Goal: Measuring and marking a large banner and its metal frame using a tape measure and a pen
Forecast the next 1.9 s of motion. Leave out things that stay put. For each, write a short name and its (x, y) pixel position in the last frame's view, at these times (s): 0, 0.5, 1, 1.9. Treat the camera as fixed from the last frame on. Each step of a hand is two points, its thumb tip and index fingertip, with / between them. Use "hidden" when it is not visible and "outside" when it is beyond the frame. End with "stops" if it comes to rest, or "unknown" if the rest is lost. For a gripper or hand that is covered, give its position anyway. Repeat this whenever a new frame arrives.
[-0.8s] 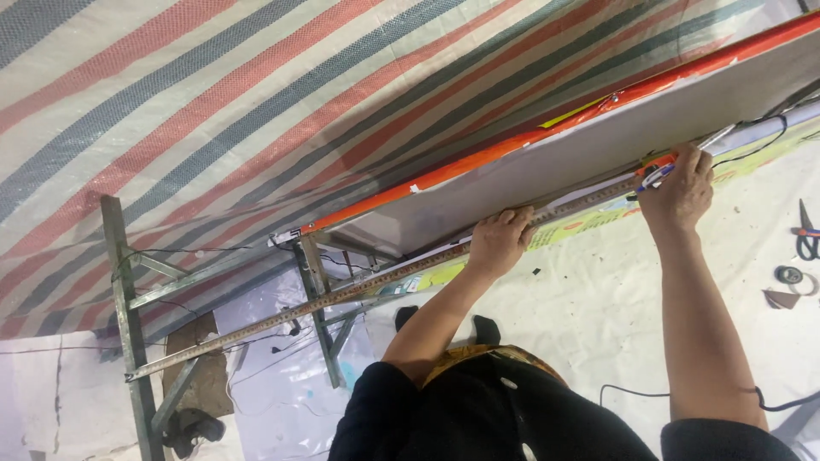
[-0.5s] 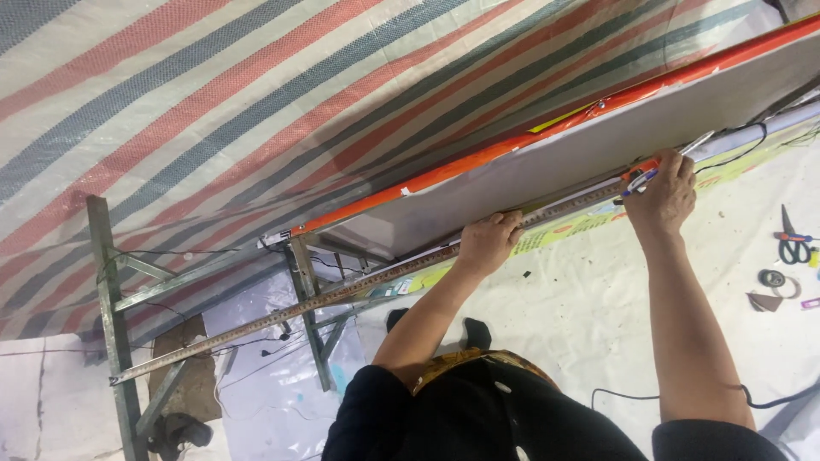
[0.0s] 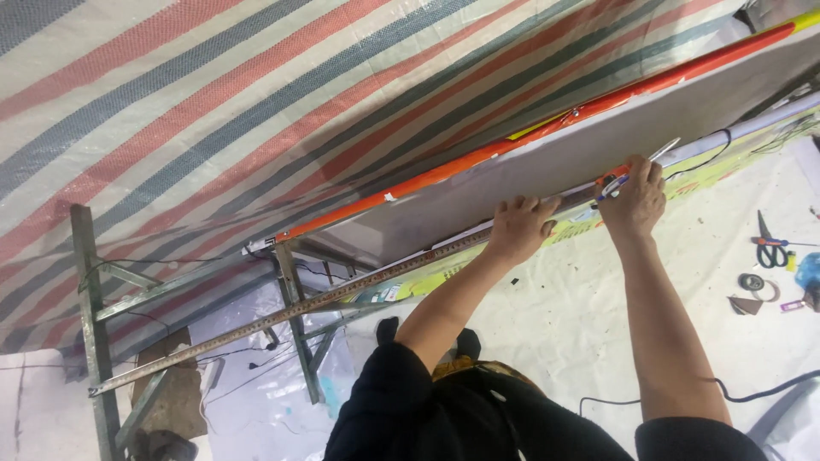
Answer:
white and blue pen: (643, 165) (635, 165) (623, 167) (638, 174)
left hand: (552, 226)/(558, 200) (552, 224)/(553, 220) (550, 215)/(547, 219) (575, 222)/(568, 179)
right hand: (599, 188)/(630, 163) (594, 192)/(622, 160) (592, 192)/(609, 161) (592, 194)/(617, 169)

